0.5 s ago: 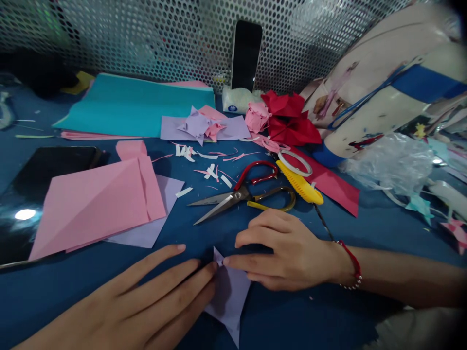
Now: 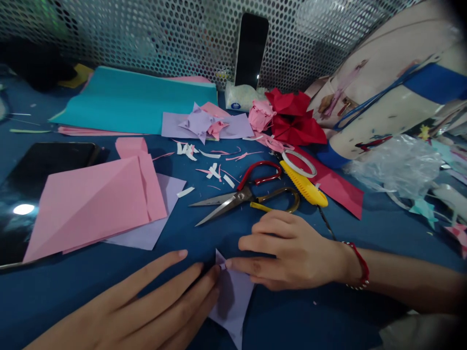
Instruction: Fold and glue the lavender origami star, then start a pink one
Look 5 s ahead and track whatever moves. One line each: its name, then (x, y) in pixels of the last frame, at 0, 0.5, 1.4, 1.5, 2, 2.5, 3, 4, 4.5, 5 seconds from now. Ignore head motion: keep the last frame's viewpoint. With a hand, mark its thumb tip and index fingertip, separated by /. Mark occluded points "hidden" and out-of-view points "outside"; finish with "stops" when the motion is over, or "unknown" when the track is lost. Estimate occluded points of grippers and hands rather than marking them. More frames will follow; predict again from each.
lavender four-pointed origami star: (230, 297) (229, 297) (245, 307) (245, 301) (253, 318) (232, 314) (227, 312) stops
left hand: outside/(211, 310) outside/(217, 300) outside outside outside/(266, 342) outside/(245, 331) outside/(228, 328) unknown
right hand: (246, 277)/(230, 265) (247, 276)/(230, 266) (241, 292)/(249, 265) (243, 277)/(249, 265) (257, 287)/(249, 284) (222, 279)/(213, 277) (222, 277)/(210, 278) (239, 308)/(222, 290) (246, 290)/(230, 288) (250, 289)/(237, 288)

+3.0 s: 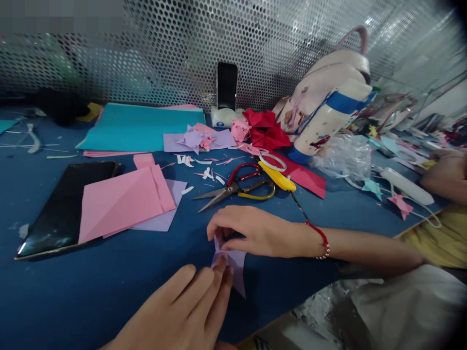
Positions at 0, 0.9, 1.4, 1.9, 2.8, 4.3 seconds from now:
right hand: (221, 247)/(212, 245) (234, 256)/(222, 252) (238, 246)/(227, 249) (240, 242)/(232, 248) (240, 241)/(226, 248) (236, 242)/(224, 248)

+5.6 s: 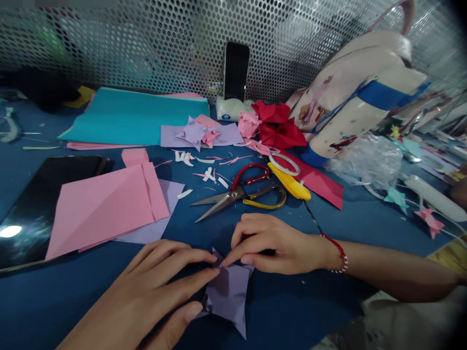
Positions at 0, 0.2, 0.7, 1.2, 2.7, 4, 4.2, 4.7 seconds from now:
left hand: (193, 297)/(217, 276) (192, 295)/(217, 274) (191, 294)/(218, 276) (198, 297)/(218, 275) (201, 291)/(217, 274) (196, 303)/(214, 291) (201, 295)/(218, 277) (183, 295)/(220, 274)
right hand: (238, 265)/(224, 269) (238, 265)/(224, 269) (238, 265)/(223, 269) (238, 265)/(223, 269) (241, 267)/(226, 266) (243, 276)/(229, 266) (242, 276)/(228, 266) (242, 272)/(226, 268)

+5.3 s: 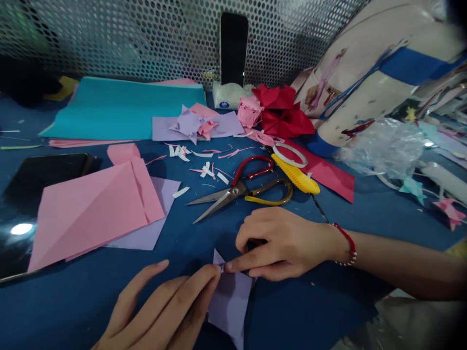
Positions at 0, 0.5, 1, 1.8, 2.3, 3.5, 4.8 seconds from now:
lavender four-pointed origami star: (227, 297) (223, 298) (222, 298) (221, 299) (221, 298) (222, 308) (226, 298)
left hand: (193, 333)/(217, 285) (192, 302)/(219, 279) (179, 286)/(220, 280) (181, 274)/(214, 275) (181, 271)/(217, 274) (178, 290)/(216, 289) (168, 314)/(217, 312)
right hand: (246, 278)/(229, 272) (246, 282)/(230, 269) (248, 281)/(229, 268) (244, 276)/(229, 267) (241, 285)/(230, 266) (249, 290)/(228, 274) (239, 264)/(237, 254)

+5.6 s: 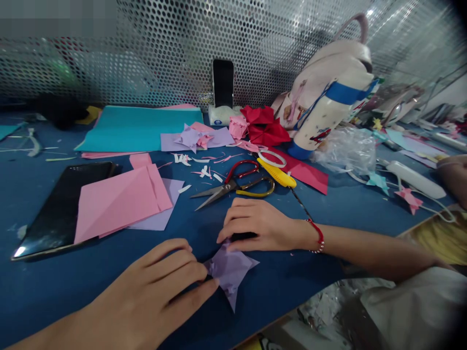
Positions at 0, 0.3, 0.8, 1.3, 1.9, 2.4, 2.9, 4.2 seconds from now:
lavender four-pointed origami star: (229, 269) (232, 273) (230, 272) (228, 281) (227, 276) stops
left hand: (194, 292)/(219, 286) (194, 283)/(221, 283) (174, 309)/(207, 299) (183, 305)/(198, 305) (189, 265)/(215, 269) (193, 263)/(217, 270) (195, 264)/(216, 269) (190, 262)/(217, 270)
right hand: (224, 255)/(218, 245) (221, 262)/(215, 248) (222, 254)/(214, 246) (222, 271)/(214, 256) (222, 252)/(213, 255) (221, 248)/(221, 251) (219, 257)/(220, 254) (234, 270)/(228, 258)

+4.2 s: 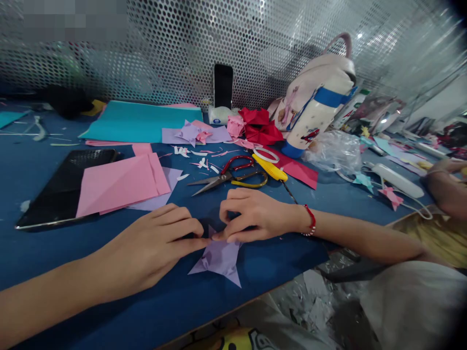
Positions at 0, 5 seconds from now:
lavender four-pointed origami star: (219, 256) (213, 228)
right hand: (226, 249)/(221, 242) (226, 220)/(217, 215)

